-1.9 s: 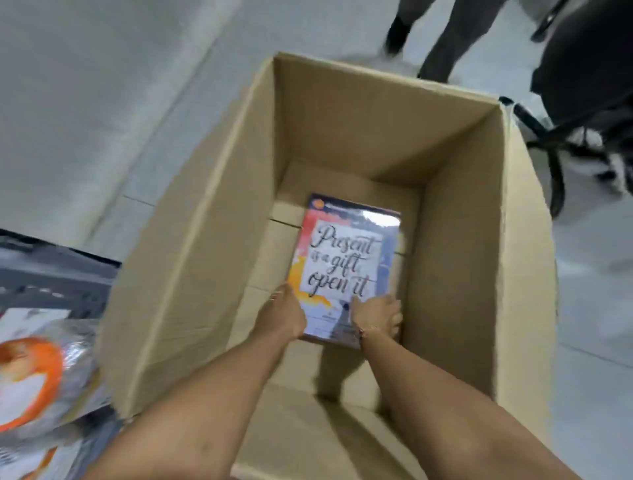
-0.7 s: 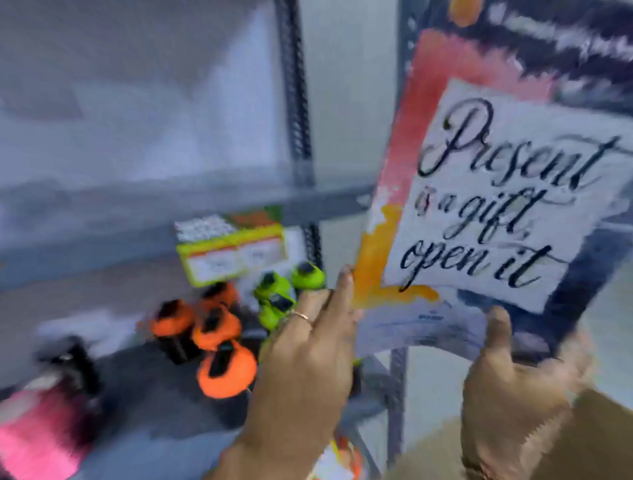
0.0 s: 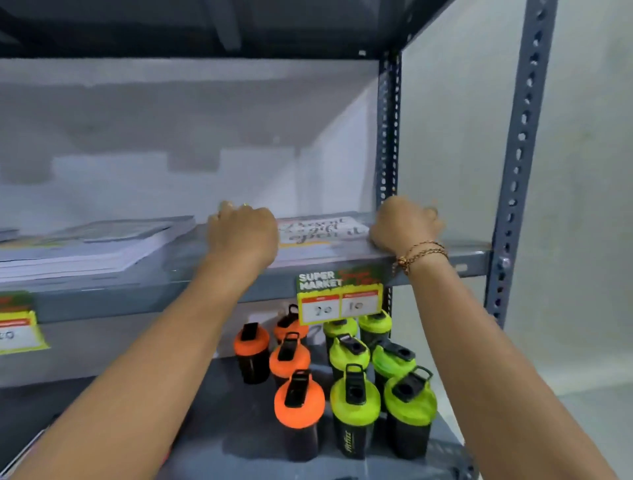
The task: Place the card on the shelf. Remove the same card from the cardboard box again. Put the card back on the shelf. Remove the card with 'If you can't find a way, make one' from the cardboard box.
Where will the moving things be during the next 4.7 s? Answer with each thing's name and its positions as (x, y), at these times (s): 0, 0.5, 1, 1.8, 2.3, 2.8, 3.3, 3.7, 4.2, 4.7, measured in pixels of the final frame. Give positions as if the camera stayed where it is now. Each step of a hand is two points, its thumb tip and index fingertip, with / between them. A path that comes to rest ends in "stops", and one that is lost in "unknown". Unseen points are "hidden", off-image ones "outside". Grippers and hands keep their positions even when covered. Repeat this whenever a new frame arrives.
'Present is a gift, open it' notebook: (318, 235) hidden hidden hidden (334, 259) hidden hidden hidden hidden hidden
'Present is a gift, open it' notebook: hidden outside outside outside (328, 209) (328, 253) hidden hidden hidden hidden
'If you can't find a way, make one' notebook: hidden hidden hidden outside outside outside outside outside outside (343, 202)
left hand: (271, 231)/(262, 228) outside outside (521, 448)/(509, 398) (273, 223)/(277, 220) (406, 304)/(416, 300) outside outside outside (285, 224)/(280, 229)
right hand: (387, 221)/(390, 216) outside outside outside (402, 212)/(394, 216) (532, 312)/(541, 295) outside outside outside (453, 217)/(466, 186)

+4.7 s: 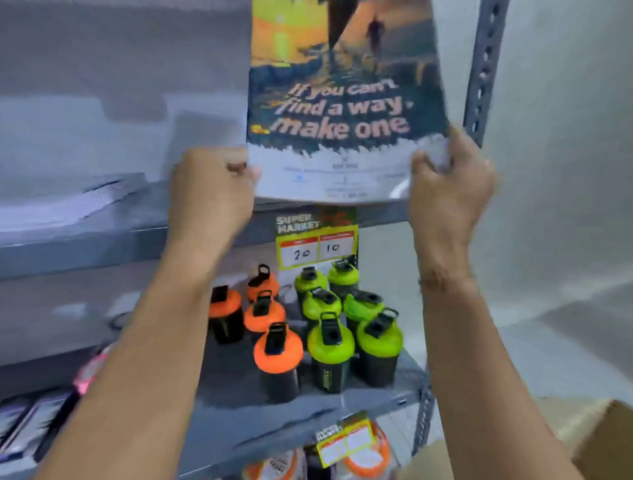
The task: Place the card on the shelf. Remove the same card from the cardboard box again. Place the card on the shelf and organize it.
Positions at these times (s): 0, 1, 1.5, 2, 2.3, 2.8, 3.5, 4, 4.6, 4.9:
'If you can't find a way, make one' notebook: outside outside outside outside (410, 183) (297, 166) (311, 159) (312, 161) (313, 161) (305, 163)
left hand: (257, 161)/(249, 170) outside outside (513, 394)/(507, 363) (309, 252)/(280, 203) (249, 165)/(237, 190) (271, 179)/(260, 169) (271, 186)/(259, 173) (263, 191)/(246, 174) (255, 195)/(240, 178)
right hand: (423, 149)/(434, 119) outside outside outside (449, 240)/(480, 226) (356, 156)/(360, 159) (356, 177)/(360, 172) (360, 174)/(366, 163) (363, 177)/(368, 165) (364, 180)/(369, 168)

